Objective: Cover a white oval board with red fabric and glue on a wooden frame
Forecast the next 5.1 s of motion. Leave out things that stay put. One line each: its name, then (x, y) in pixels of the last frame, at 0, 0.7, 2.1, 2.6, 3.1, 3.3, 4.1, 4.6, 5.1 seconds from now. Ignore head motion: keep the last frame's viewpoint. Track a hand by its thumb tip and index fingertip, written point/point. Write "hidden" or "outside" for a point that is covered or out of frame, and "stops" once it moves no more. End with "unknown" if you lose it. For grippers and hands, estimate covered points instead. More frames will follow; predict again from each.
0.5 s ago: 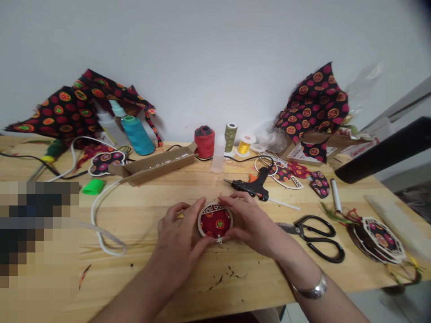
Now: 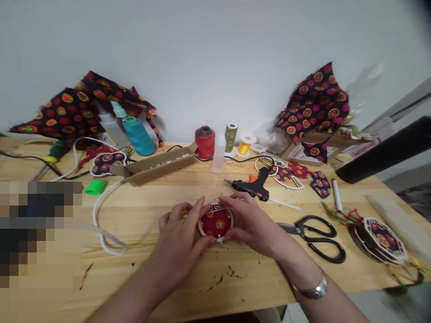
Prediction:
round wooden frame with red fabric board: (215, 223) (216, 221) (213, 224) (214, 222) (209, 230) (211, 234) (219, 239) (214, 232) (213, 229)
left hand: (208, 230)/(204, 199) (204, 226)/(205, 199) (187, 215)/(187, 195) (188, 215)/(188, 196) (205, 221)/(211, 213) (207, 224)/(214, 213) (210, 239)/(223, 223) (205, 226)/(211, 208) (203, 220)/(208, 207)
right hand: (225, 232)/(220, 197) (223, 234)/(215, 202) (210, 243)/(218, 195) (212, 237)/(220, 190) (210, 250)/(218, 190) (211, 245)/(224, 190) (224, 225)/(222, 229) (226, 213)/(221, 218) (229, 204)/(221, 222)

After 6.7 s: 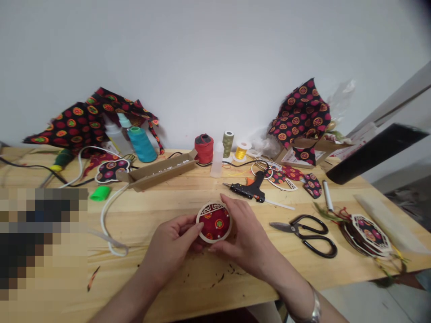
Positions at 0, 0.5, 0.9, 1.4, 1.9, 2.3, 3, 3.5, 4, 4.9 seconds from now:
left hand: (208, 222)/(211, 216) (205, 221)/(207, 213) (198, 223)/(200, 212) (204, 229)/(198, 203) (206, 231)/(200, 203) (206, 231)/(200, 204) (206, 230)/(200, 206) (205, 229)/(202, 205) (178, 216)/(184, 209) (199, 230)/(191, 207)
right hand: (213, 248)/(219, 195) (210, 244)/(218, 197) (211, 240)/(217, 198) (228, 233)/(228, 196) (232, 225)/(220, 200) (229, 225)/(219, 201) (227, 224)/(218, 200) (233, 223)/(223, 198) (243, 215)/(241, 194) (238, 233)/(239, 201)

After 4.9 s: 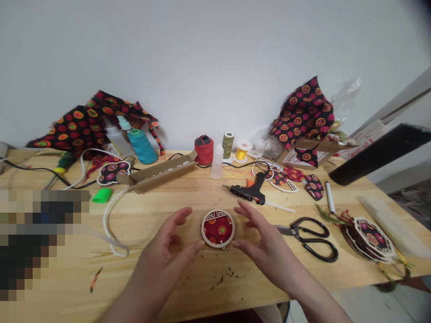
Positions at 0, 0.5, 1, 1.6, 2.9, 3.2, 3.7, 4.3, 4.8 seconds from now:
red patterned fabric scrap: (290, 174) (290, 174) (290, 174) (290, 174) (291, 168) (293, 168) (304, 173) (292, 178) (299, 171)
left hand: (198, 234)/(190, 210) (208, 236)/(204, 211) (208, 237)/(205, 211) (204, 236)/(204, 209) (200, 234)/(201, 208) (201, 233)/(202, 207) (201, 234)/(204, 208) (197, 230)/(202, 207) (197, 230)/(202, 209)
right hand: (237, 237)/(238, 204) (228, 239)/(225, 206) (229, 238)/(224, 208) (230, 240)/(225, 207) (281, 180)/(279, 182) (284, 178)/(281, 182) (314, 166)/(313, 176) (300, 177)/(297, 179) (274, 180)/(270, 178)

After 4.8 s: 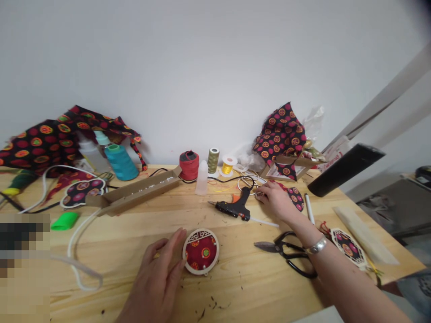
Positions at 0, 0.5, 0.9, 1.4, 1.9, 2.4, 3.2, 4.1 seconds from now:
left hand: (178, 257)/(184, 232) (179, 256)/(185, 232) (179, 257)/(185, 231) (185, 264)/(186, 232) (187, 265)/(188, 232) (187, 265)/(188, 232) (170, 255)/(168, 231) (160, 278)/(163, 253)
right hand: (259, 195)/(255, 193) (276, 197)/(271, 197) (255, 216)/(251, 220) (207, 264)/(203, 232) (208, 264)/(202, 233) (207, 266)/(202, 234) (234, 226)/(228, 222) (233, 252)/(227, 238)

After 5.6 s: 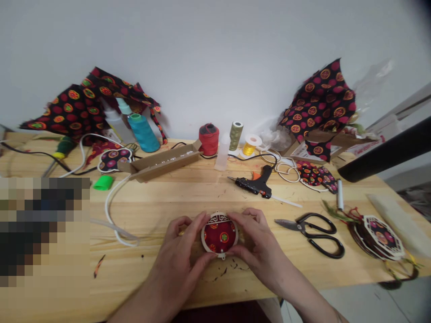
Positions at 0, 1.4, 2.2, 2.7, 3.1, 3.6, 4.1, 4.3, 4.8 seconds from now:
black scissors: (310, 232) (310, 232) (310, 232) (310, 232) (310, 232) (308, 226) (317, 231) (328, 232) (329, 201)
right hand: (230, 248)/(227, 217) (232, 248)/(228, 216) (229, 247)/(224, 215) (229, 248)/(223, 215) (231, 248)/(225, 215) (320, 232)/(299, 216) (330, 243)/(310, 224) (344, 249)/(324, 227) (332, 213)/(320, 204)

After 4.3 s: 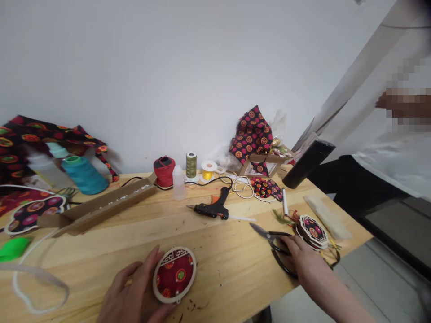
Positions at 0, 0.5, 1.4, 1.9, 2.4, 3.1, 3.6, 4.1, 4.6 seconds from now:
round wooden frame with red fabric board: (174, 275) (175, 273) (184, 255) (189, 233) stops
black scissors: (276, 242) (268, 214) (260, 220) stops
black hot glue gun: (215, 208) (215, 208) (215, 207) (223, 199) (213, 196) stops
left hand: (162, 288)/(157, 249) (160, 289)/(158, 250) (173, 273)/(173, 234) (185, 248)/(179, 214) (126, 214)/(114, 191) (94, 224)/(106, 220) (110, 207)/(113, 194) (126, 219)/(133, 201) (169, 235)/(163, 258)
right hand: (293, 254)/(277, 237) (278, 223)/(270, 216) (222, 213)/(216, 189) (225, 204)/(222, 181) (190, 210)/(187, 193) (196, 211)/(191, 203) (198, 210)/(193, 203) (212, 196)/(211, 204) (212, 169)/(219, 184)

